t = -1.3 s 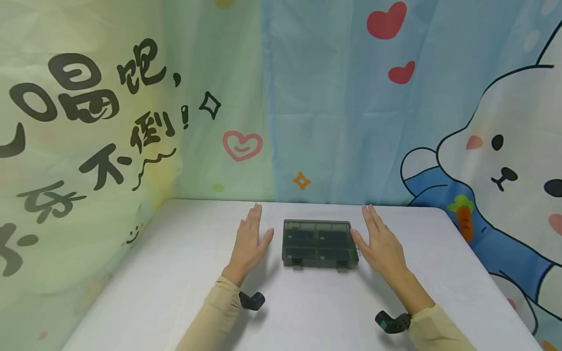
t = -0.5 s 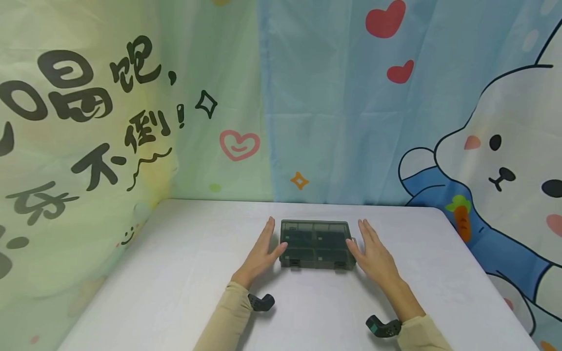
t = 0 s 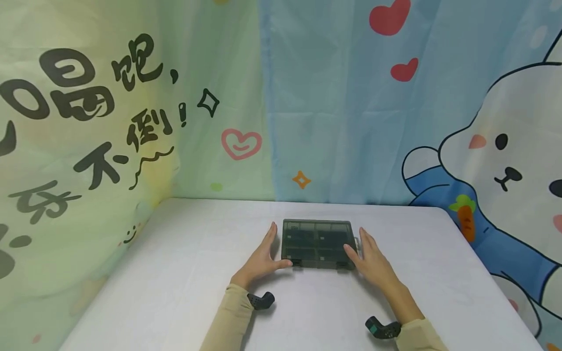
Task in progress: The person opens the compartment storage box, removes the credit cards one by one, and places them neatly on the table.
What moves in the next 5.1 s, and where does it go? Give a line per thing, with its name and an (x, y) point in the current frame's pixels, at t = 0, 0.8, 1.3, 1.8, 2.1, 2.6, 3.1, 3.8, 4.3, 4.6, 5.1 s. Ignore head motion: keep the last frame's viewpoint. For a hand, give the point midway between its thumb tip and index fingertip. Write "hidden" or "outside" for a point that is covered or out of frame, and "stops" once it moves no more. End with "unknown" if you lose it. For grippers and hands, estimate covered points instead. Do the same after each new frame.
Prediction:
right hand: (358, 235) (358, 237) (365, 236) (368, 237) (359, 248) (340, 266) (342, 263) (347, 259) stops

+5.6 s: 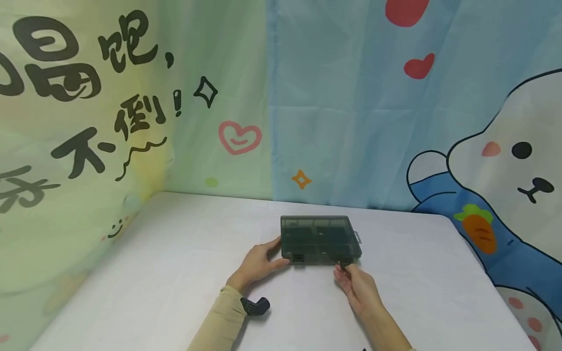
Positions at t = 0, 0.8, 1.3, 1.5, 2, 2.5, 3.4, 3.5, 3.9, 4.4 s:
right hand: (347, 262) (333, 266) (309, 264) (304, 261) (302, 255) (301, 255) (296, 259) (296, 259) (296, 265) (296, 266)

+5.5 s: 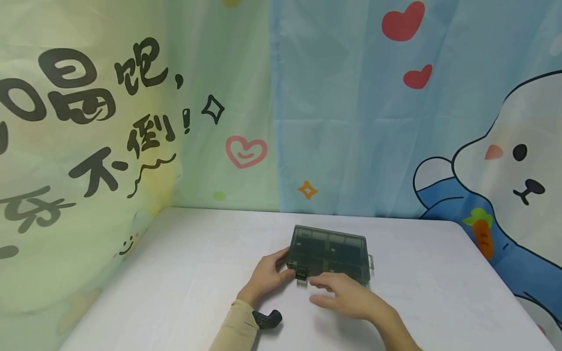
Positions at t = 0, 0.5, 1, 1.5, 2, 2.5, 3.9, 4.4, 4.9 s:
right hand: (316, 283) (373, 251) (367, 260) (367, 257) (369, 250) (373, 245) (376, 227) (379, 224) (382, 220)

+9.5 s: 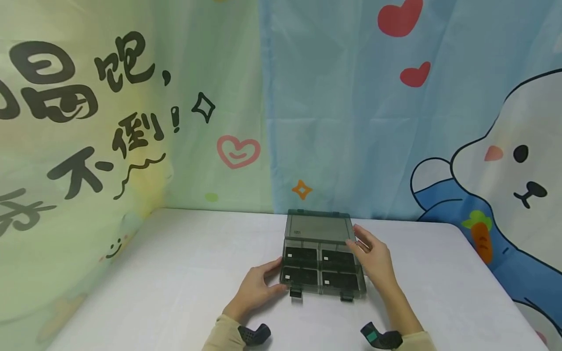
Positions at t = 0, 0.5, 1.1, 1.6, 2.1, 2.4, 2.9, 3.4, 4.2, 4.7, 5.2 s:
right hand: (355, 231) (326, 250) (322, 268) (321, 271) (320, 271) (320, 270) (320, 268) (322, 270) (318, 269) stops

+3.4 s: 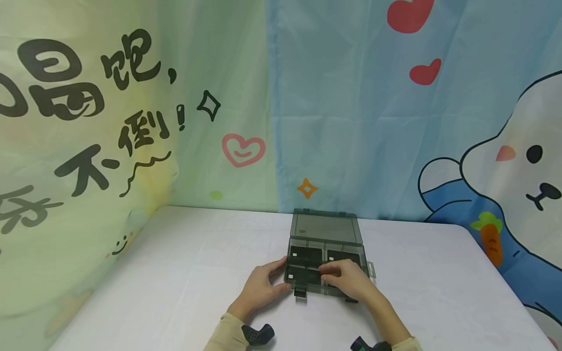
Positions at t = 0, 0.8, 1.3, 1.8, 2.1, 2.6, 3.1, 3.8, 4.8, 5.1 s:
right hand: (326, 270) (323, 270) (320, 269) (321, 268) (322, 266) (324, 266) (329, 261) stops

